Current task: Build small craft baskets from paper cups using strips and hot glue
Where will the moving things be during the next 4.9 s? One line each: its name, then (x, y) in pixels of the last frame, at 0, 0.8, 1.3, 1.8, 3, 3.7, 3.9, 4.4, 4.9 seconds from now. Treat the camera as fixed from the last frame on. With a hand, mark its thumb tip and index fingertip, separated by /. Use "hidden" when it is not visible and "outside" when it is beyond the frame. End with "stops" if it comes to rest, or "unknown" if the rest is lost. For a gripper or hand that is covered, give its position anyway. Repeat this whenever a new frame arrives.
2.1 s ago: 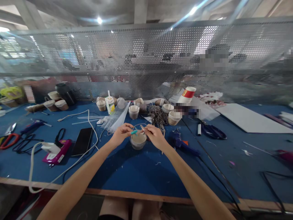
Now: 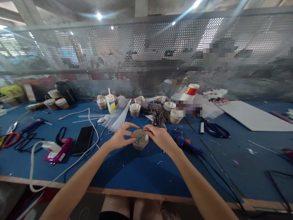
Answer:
thin grey handle strip: (141, 128) (142, 121) (140, 119) (140, 120) (141, 126) stops
left hand: (151, 139)/(151, 140) (151, 136)/(153, 134) (151, 136)/(152, 136) (151, 134)/(151, 134) (151, 132)/(148, 136) (151, 134)/(147, 138) (151, 135)/(148, 139) (151, 137)/(150, 139) (151, 146)/(153, 141)

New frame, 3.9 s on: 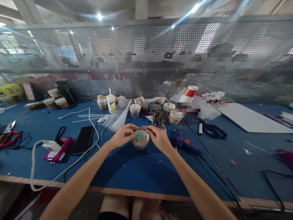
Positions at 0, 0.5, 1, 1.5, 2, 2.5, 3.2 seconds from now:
thin grey handle strip: (142, 126) (142, 127) (142, 127) (143, 127) (141, 121) (140, 122) (133, 123)
left hand: (151, 135)/(148, 139) (152, 137)/(151, 139) (152, 146)/(153, 141) (152, 146)/(153, 143) (152, 123)/(154, 114) (149, 119)/(152, 122) (140, 123)/(142, 126)
right hand: (162, 128)/(159, 128) (162, 128)/(159, 128) (162, 128)/(160, 128) (162, 128)/(159, 129) (160, 125)/(158, 124) (164, 126)/(162, 126) (179, 135)/(182, 121)

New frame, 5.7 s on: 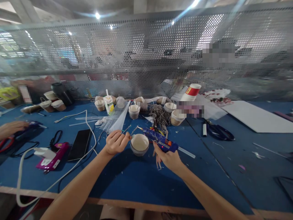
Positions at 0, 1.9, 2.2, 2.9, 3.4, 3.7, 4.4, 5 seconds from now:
thin grey handle strip: (134, 130) (134, 130) (134, 130) (134, 129) (134, 130) (134, 130) (131, 130) (128, 130)
blue hot glue gun with orange trigger: hidden (160, 140) (160, 140) (160, 140) (160, 140) (159, 140) (188, 144) (193, 147)
left hand: (144, 134)/(144, 134) (145, 134)/(144, 134) (144, 134)/(144, 134) (145, 134)/(144, 134) (144, 134)/(144, 134) (143, 134)/(143, 136) (139, 126)/(139, 130) (139, 122)/(136, 128)

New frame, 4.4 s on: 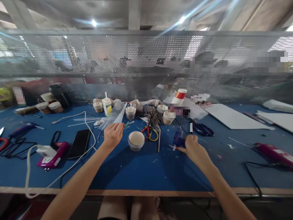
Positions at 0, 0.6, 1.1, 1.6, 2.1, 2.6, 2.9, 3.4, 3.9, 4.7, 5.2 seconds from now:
thin grey handle strip: (130, 128) (127, 128) (130, 133) (133, 138) hidden hidden hidden hidden hidden hidden hidden
left hand: (137, 124)/(137, 128) (138, 121)/(135, 126) (148, 113)/(144, 120) (146, 126)/(143, 132) (152, 129)/(149, 133) (152, 131)/(152, 134) (153, 132)/(152, 134) stops
right hand: (188, 142)/(198, 139) (165, 144)/(166, 128) (153, 152)/(153, 130) (150, 149)/(150, 132) stops

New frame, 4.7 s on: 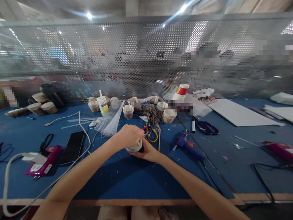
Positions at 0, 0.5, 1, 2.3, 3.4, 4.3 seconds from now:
thin grey handle strip: hidden hidden hidden (131, 138) (134, 131) (132, 134)
left hand: (153, 134)/(153, 136) (153, 134)/(152, 135) (155, 133)/(153, 135) (142, 131)/(144, 135) (141, 134)/(142, 140) (141, 140)/(144, 143)

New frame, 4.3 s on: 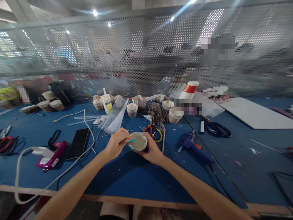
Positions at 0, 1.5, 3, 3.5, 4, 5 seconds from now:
small wrapped paper cup basket: (139, 142) (138, 140) (140, 143) (140, 143) (140, 143) (133, 133)
thin grey handle strip: (135, 133) (144, 136) (147, 137) (147, 137) (147, 137) (134, 128)
left hand: (144, 139)/(147, 142) (151, 148)/(150, 130) (151, 150)/(152, 134) (151, 150)/(152, 134) (151, 149)/(152, 136) (150, 140)/(144, 125)
right hand: (149, 149)/(153, 135) (167, 148)/(164, 129) (166, 135)/(170, 141) (167, 135)/(170, 141) (165, 135)/(170, 141) (165, 135)/(166, 132)

